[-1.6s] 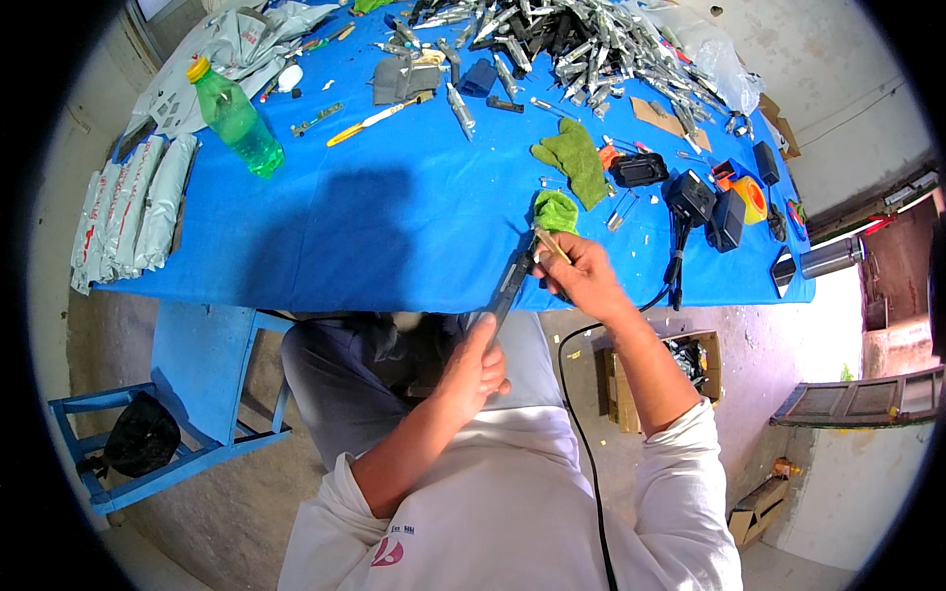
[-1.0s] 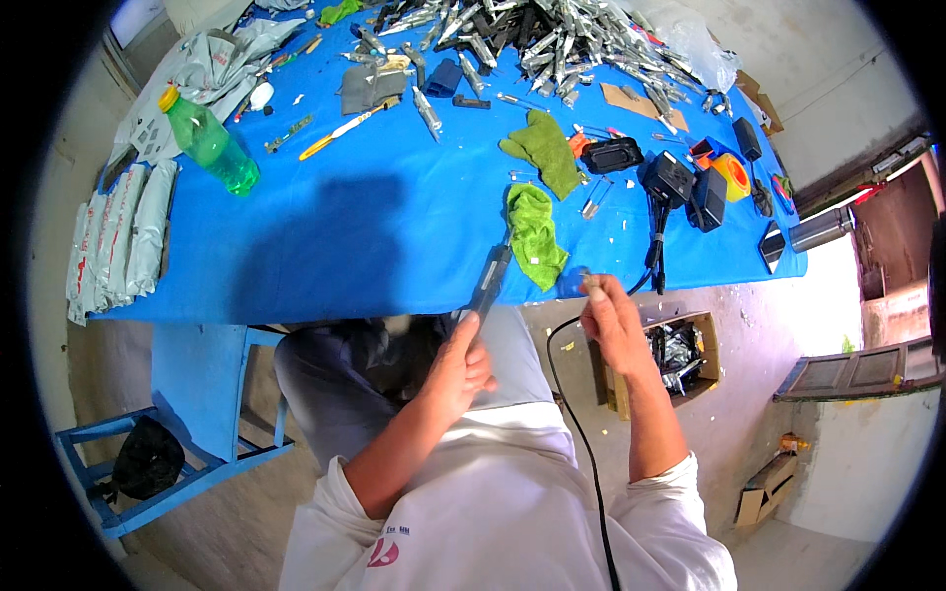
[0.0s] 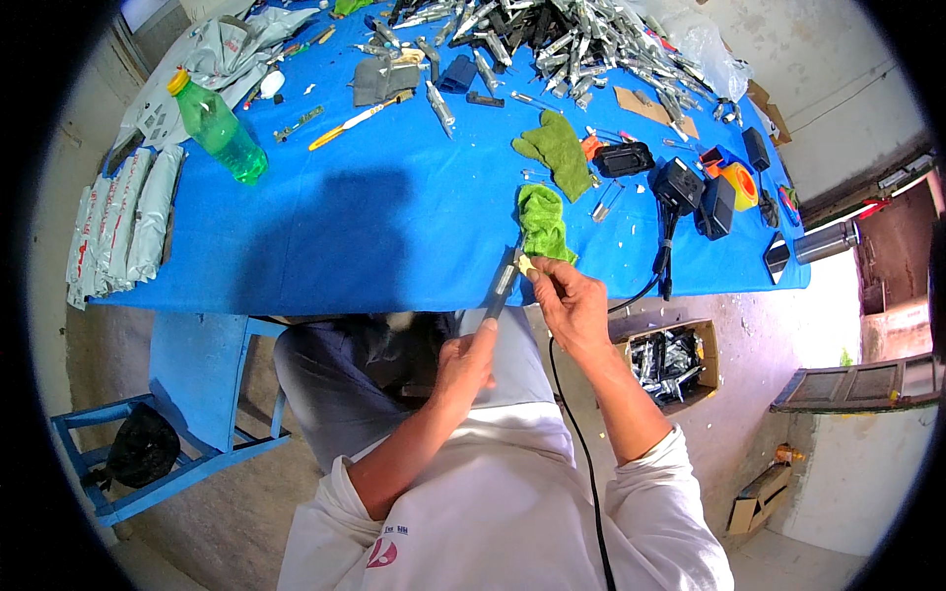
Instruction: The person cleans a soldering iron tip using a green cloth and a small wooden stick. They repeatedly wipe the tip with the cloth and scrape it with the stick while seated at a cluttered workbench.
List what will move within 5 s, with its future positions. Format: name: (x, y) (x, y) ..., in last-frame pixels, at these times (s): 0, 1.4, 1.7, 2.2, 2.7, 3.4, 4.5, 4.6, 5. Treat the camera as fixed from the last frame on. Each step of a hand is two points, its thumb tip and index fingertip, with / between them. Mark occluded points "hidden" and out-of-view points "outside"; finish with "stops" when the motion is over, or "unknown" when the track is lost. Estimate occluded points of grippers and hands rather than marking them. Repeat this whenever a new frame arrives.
small flat wooden stick: (526, 266) (514, 281) (532, 269) (525, 264) (515, 274) (521, 266) stops
right hand: (537, 277)/(538, 266) (529, 289)/(528, 286) (540, 275)/(539, 269) (533, 274)/(535, 265) (526, 281)/(528, 276) (532, 275)/(532, 271) stops

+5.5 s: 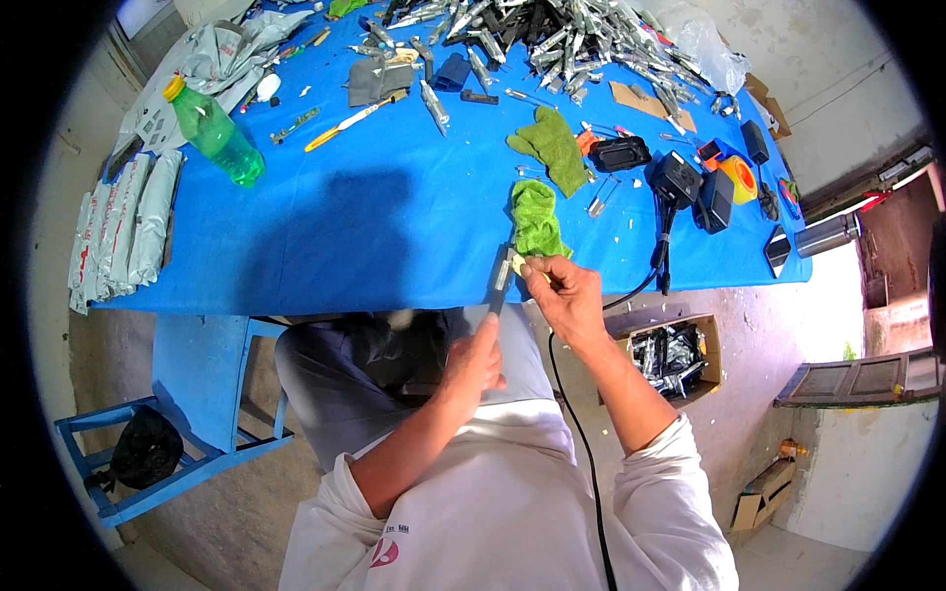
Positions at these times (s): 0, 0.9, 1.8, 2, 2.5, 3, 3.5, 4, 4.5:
right hand: (530, 272)/(529, 265) (531, 267)/(531, 260) (530, 269)/(530, 264) (530, 275)/(530, 270) (527, 289)/(527, 287) (530, 273)/(532, 268) stops

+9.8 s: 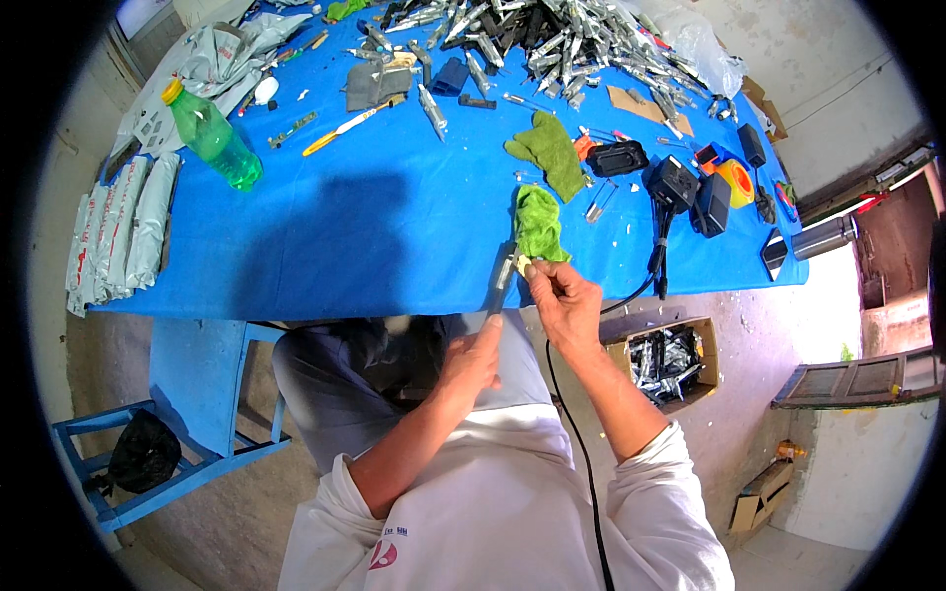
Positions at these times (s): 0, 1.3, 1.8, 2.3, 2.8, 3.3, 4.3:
small flat wooden stick: (523, 266) (524, 267) (526, 267) (518, 276) (516, 284) (516, 279) (522, 271)
left hand: (496, 316)/(479, 359) (502, 317)/(484, 359) (505, 319)/(488, 357) (504, 320)/(499, 362) (503, 316)/(488, 359) stops
right hand: (532, 273)/(534, 270) (534, 275)/(535, 271) (535, 272)/(537, 269) (528, 283)/(532, 284) (525, 292)/(527, 288) (527, 286)/(526, 285) (530, 277)/(530, 276)

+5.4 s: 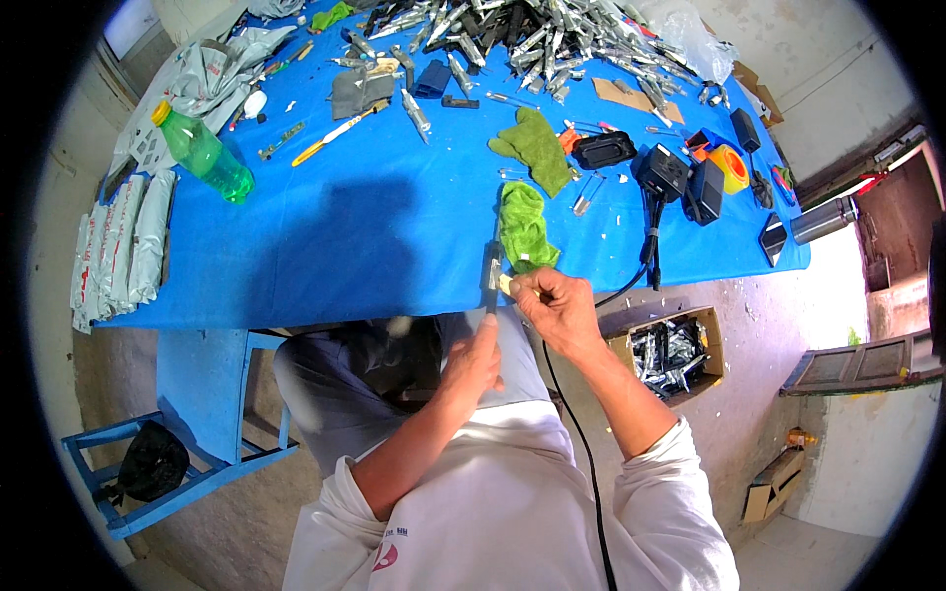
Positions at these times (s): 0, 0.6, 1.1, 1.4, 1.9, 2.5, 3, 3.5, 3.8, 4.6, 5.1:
small flat wooden stick: (506, 284) (505, 288) (513, 290) (533, 272) (503, 287) (497, 275) (551, 244) (513, 279) (502, 263) (535, 251) (523, 264)
left hand: (488, 316)/(485, 361) (489, 315)/(483, 361) (493, 311)/(479, 355) (489, 311)/(471, 355) (487, 312)/(468, 356) (481, 313)/(462, 353) unknown
right hand: (518, 293)/(520, 289) (514, 288)/(517, 296) (518, 280)/(514, 288) (534, 284)/(530, 283) (514, 293)/(500, 276) (509, 276)/(504, 263) (529, 250)/(532, 247) (530, 276)/(514, 262) (519, 262)/(511, 250) (515, 259)/(525, 272) (517, 270)/(525, 274)

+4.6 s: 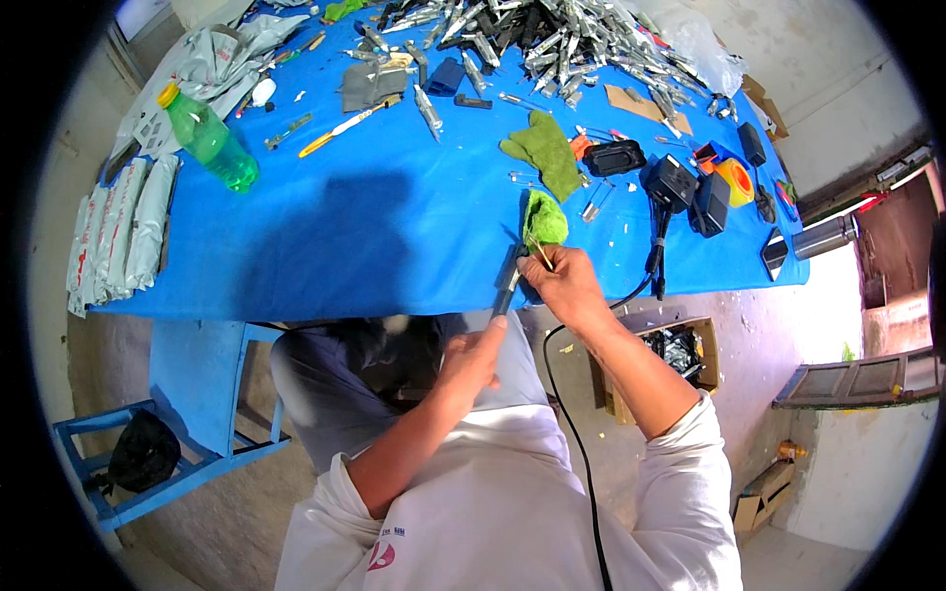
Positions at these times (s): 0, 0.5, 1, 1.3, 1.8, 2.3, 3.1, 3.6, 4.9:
dark gray soldering iron: (506, 287) (509, 293) (510, 290) (505, 283) (495, 289) (489, 296) (446, 301) (434, 295) (449, 294)
small flat wooden stick: (542, 256) (530, 268) (548, 302) (610, 313) (646, 343) (571, 289) (546, 245) (538, 198) (493, 154)
bright green cloth: (544, 220) (544, 220) (544, 220) (544, 220) (544, 220) (544, 220) (542, 214) (536, 193) (421, 244)
left hand: (500, 320)/(482, 356) (506, 326)/(491, 368) (504, 322)/(483, 367) (491, 314)/(477, 357) (475, 312)/(468, 360) (461, 312)/(460, 362) (420, 325)/(426, 377) (411, 317)/(420, 370) (431, 311)/(439, 357)
right hand: (522, 263)/(531, 276) (523, 274)/(531, 278) (525, 311)/(526, 308) (583, 320)/(584, 323) (639, 340)/(636, 346) (570, 296)/(558, 303) (538, 258)/(552, 252) (542, 210)/(546, 215) (463, 277)/(467, 261)

